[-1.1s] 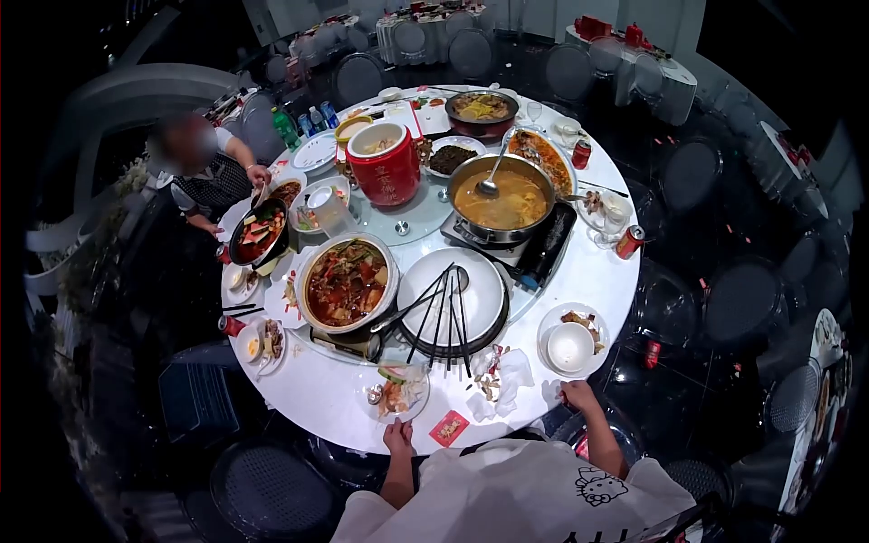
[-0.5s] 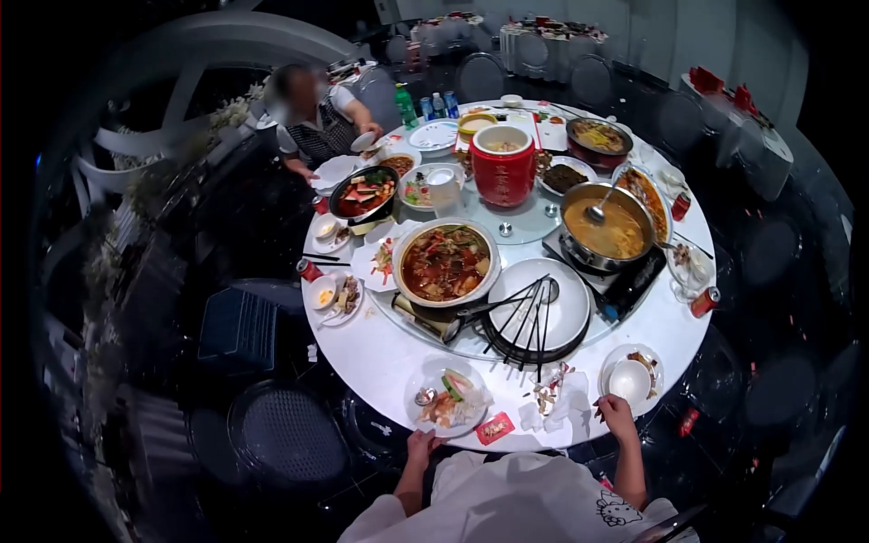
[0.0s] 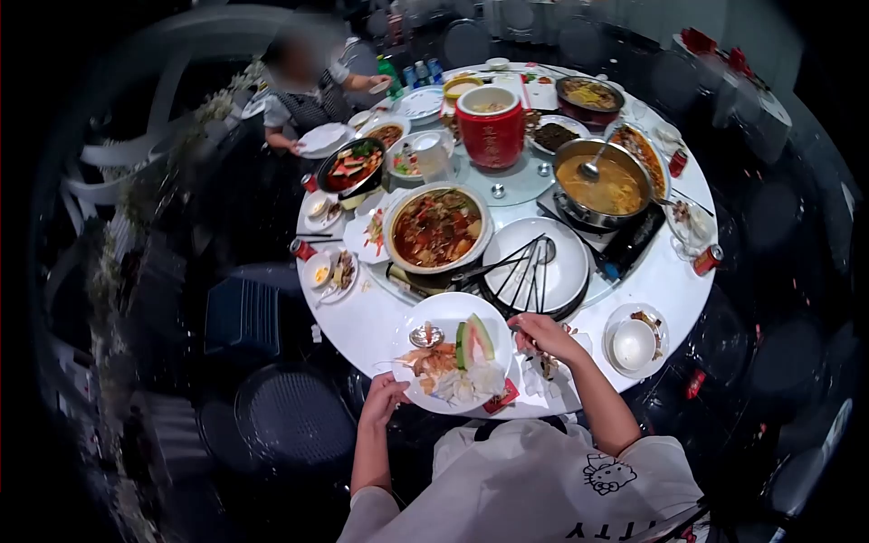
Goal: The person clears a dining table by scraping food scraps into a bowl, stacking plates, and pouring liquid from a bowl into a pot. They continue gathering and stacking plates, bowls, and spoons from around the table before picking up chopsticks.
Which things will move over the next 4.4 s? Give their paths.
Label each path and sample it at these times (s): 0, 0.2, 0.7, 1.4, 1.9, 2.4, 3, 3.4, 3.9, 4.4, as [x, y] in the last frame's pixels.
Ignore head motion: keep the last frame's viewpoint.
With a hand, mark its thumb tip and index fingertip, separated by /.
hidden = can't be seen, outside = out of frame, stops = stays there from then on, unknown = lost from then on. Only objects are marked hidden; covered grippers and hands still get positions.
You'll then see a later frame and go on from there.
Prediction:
white plate with shrimp scraps: [452, 353] [499, 344] [639, 230] [647, 153] [502, 252] [457, 330] [474, 328] [459, 348] [432, 357] [445, 359]
watermelon rind: [481, 337] [534, 341] [649, 252] [584, 265] [525, 277] [487, 342] [513, 335] hidden hidden hidden
left hand: [406, 384]/[411, 381] [441, 362]/[447, 355] [436, 311]/[448, 302] [311, 443]/[315, 438] [445, 337]/[459, 329] [434, 374]/[434, 359] [456, 371]/[454, 359] [442, 385]/[440, 374] [428, 393]/[430, 389] [445, 404]/[454, 409]
right hand: [523, 320]/[514, 333] [558, 325]/[547, 338] [660, 259]/[653, 256] [650, 174]/[660, 166] [536, 284]/[532, 280] [496, 351]/[523, 308] [510, 353]/[531, 312] [593, 219]/[642, 188] [653, 362]/[661, 366] [632, 362]/[625, 371]

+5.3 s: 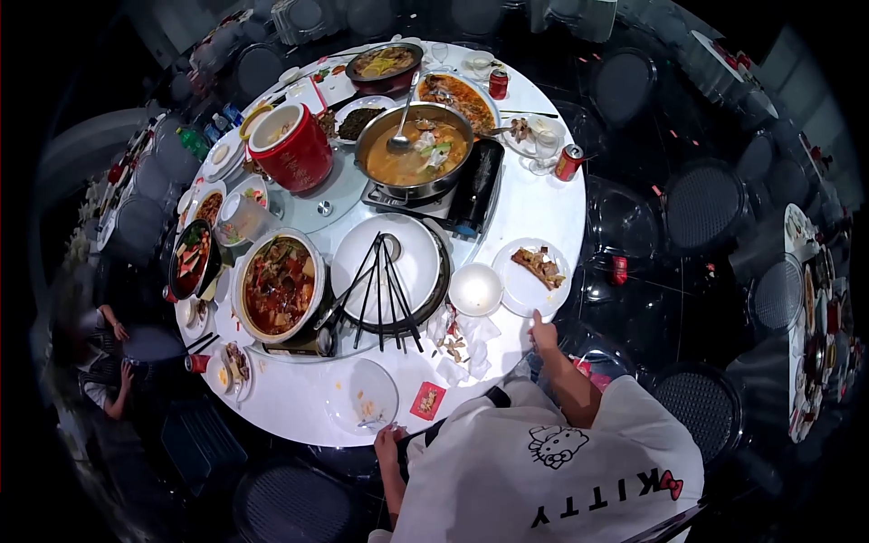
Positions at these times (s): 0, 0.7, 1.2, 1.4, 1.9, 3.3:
white plate with bone scraps: [531, 277] [542, 259] [499, 124] [462, 96] [454, 158] [349, 410]
left hand: [388, 430]/[393, 425] [426, 395]/[431, 390] [456, 384]/[447, 374] [464, 396]/[454, 388] [462, 389]/[456, 379] [426, 454]/[417, 442]
right hand: [531, 311]/[527, 330] [563, 286]/[559, 299] [529, 144]/[531, 159] [495, 115]/[503, 122] [497, 173]/[502, 187] [468, 402]/[468, 399]

